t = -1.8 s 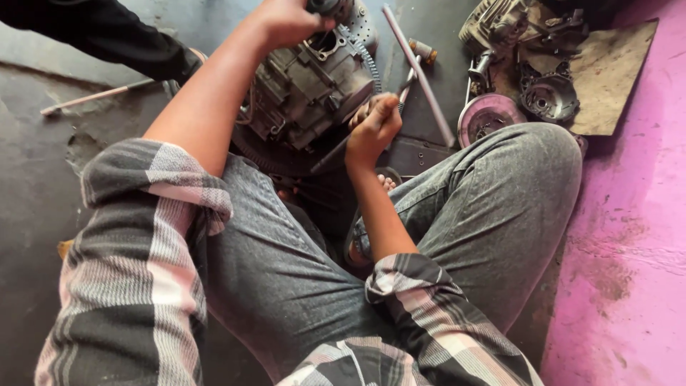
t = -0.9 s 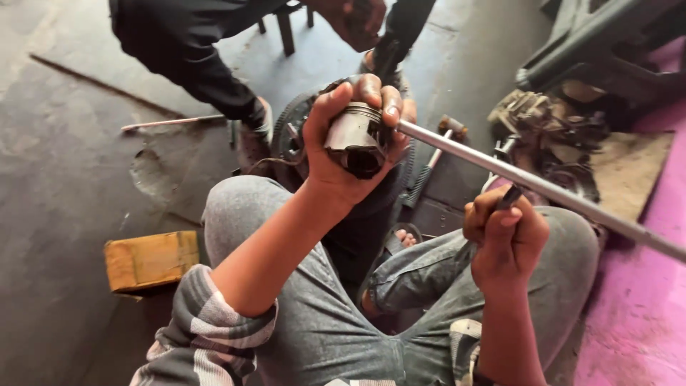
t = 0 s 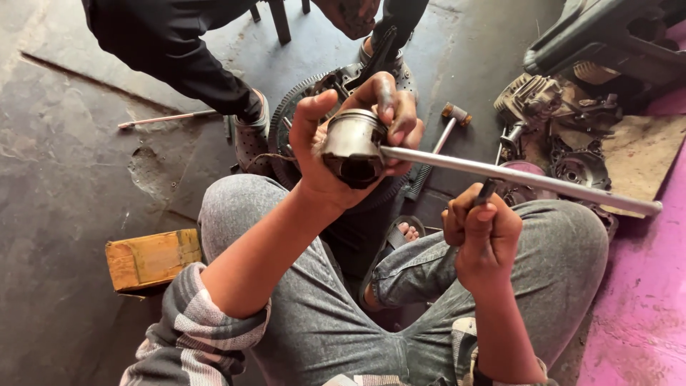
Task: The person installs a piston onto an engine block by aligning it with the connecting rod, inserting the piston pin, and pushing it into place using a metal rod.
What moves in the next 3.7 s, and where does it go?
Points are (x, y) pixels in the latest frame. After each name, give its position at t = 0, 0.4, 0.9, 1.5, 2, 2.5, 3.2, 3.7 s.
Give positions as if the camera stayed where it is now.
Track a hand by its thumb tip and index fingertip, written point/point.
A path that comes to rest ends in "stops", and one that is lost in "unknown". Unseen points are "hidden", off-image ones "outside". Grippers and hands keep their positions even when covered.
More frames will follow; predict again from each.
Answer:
silver engine piston: (354, 148) (375, 152) (400, 157) (410, 160) (416, 161) (414, 156) (415, 138) (346, 49)
T-handle socket wrench: (486, 193) (492, 180) (501, 176) (500, 176) (506, 176) (515, 172) (512, 162) (550, 153)
steel piston pin: hidden hidden (363, 162) (367, 168) (372, 170) (370, 164) (374, 142) hidden
left hand: (320, 91)/(371, 127) (365, 100)/(399, 127) (382, 102)/(415, 129) (390, 104)/(423, 130) (394, 106)/(426, 132) (394, 102)/(424, 127) (394, 91)/(418, 106) (322, 25)/(349, 26)
right hand: (489, 213)/(461, 223) (501, 199)/(469, 216) (512, 190)/(481, 212) (509, 194)/(476, 210) (518, 190)/(485, 211) (526, 189)/(491, 208) (524, 176)/(492, 197) (556, 155)/(521, 169)

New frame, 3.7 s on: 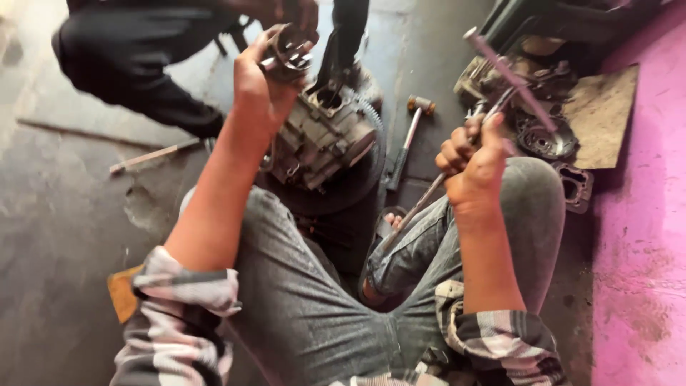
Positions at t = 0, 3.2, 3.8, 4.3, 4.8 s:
silver engine piston: (287, 51) hidden (330, 98) (335, 103) (338, 102)
T-handle socket wrench: (495, 109) (433, 125) (411, 129) (386, 146) (386, 142)
right hand: (502, 110)/(474, 130) (432, 126)/(421, 121) (410, 134)/(397, 132) (383, 150)/(371, 150) (383, 147)/(372, 150)

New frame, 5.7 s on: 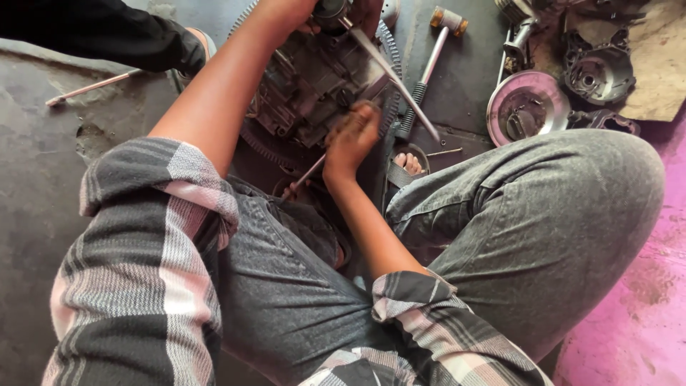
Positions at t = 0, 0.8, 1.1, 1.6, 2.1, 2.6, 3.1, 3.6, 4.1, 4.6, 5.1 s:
T-handle socket wrench: (377, 96) (382, 100) (386, 111) (388, 109) (386, 107) (382, 103) (377, 100) (373, 103) (390, 114) (379, 97) (396, 94)
right hand: (369, 106)/(354, 109) (370, 108)/(354, 115) (373, 110)/(356, 120) (374, 108)/(358, 118) (373, 108)/(356, 118) (371, 109)/(354, 121) (370, 105)/(354, 117) (372, 105)/(355, 119) (379, 112)/(360, 121) (371, 100)/(356, 114) (388, 97)/(372, 109)

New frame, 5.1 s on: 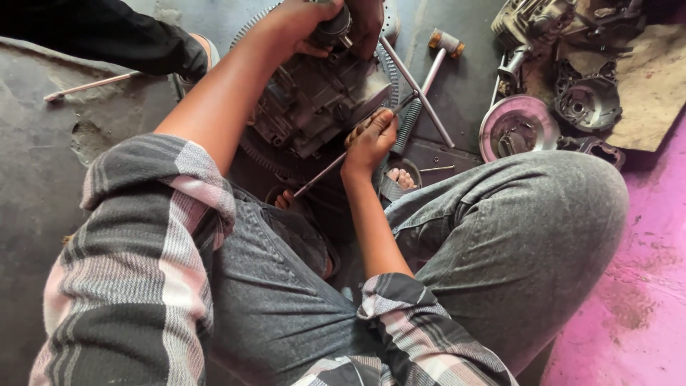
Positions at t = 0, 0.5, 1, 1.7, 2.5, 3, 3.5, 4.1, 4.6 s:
T-handle socket wrench: (398, 108) (394, 104) (390, 103) (386, 104) (399, 108) (377, 116) (379, 123) (370, 117) (377, 120)
steel piston pin: (346, 42) (347, 39) (345, 40) (346, 38) (333, 48) (332, 45) (340, 47) stops
left hand: (337, 1)/(335, 13) (336, 1)/(338, 13) (339, 3)/(337, 19) (334, 3)/(334, 12) (324, 7)/(325, 13) (322, 8)/(322, 12) (321, 7)/(320, 9) stops
right hand: (389, 110)/(373, 121) (384, 107)/(369, 117) (380, 106)/(364, 117) (377, 109)/(360, 119) (391, 109)/(374, 116) (368, 120)/(352, 131) stops

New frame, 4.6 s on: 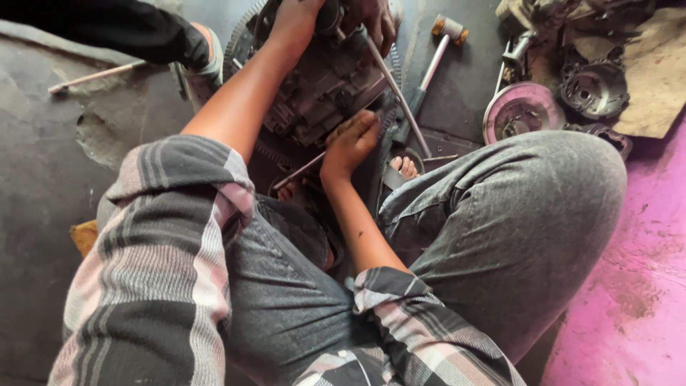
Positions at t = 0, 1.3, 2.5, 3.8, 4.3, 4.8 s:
silver engine piston: (329, 16) (327, 16) (306, 61) hidden outside outside
T-handle socket wrench: (377, 110) (356, 107) (386, 61) (526, 42) (455, 41) (404, 59)
steel piston pin: (340, 34) (340, 35) hidden hidden hidden (362, 47)
left hand: outside outside/(325, 1) (310, 29)/(288, 19) unknown
right hand: (367, 113)/(349, 122) (357, 112)/(342, 125) (375, 67)/(336, 112) (515, 19)/outside (468, 2)/(466, 6) (367, 51)/(365, 48)

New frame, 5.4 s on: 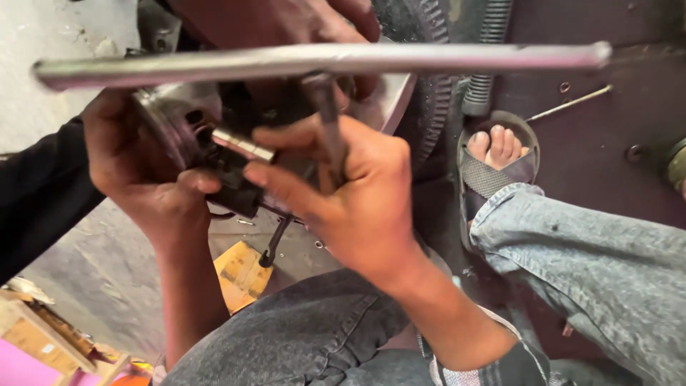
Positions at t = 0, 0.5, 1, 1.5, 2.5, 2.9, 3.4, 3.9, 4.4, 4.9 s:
silver engine piston: (180, 120) (176, 131) (174, 139) (178, 134) (167, 133) (178, 140) (178, 142) (189, 137) (185, 144) (178, 147)
T-handle socket wrench: (330, 129) (337, 135) (315, 158) (314, 167) (298, 194) (308, 207) (310, 216) (305, 143) (285, 177) (282, 174)
steel piston pin: (242, 146) (249, 145) (239, 156) (240, 160) hidden hidden (236, 161) (252, 169) (240, 184) (235, 184)
left hand: (212, 188)/(134, 91) (213, 202)/(123, 98) (212, 205)/(116, 98) (216, 207)/(123, 108) (216, 201)/(116, 121) (225, 205)/(121, 113) (243, 176)/(126, 115) (230, 198)/(124, 99) (218, 198)/(126, 100) (217, 197)/(121, 111)
right hand: (257, 169)/(267, 133) (260, 165)/(274, 136) (252, 176)/(263, 138) (257, 185)/(266, 145) (253, 209)/(265, 174) (254, 202)/(265, 176) (253, 196)/(267, 177) (264, 193)/(274, 163) (249, 205)/(280, 191) (251, 200)/(267, 185)

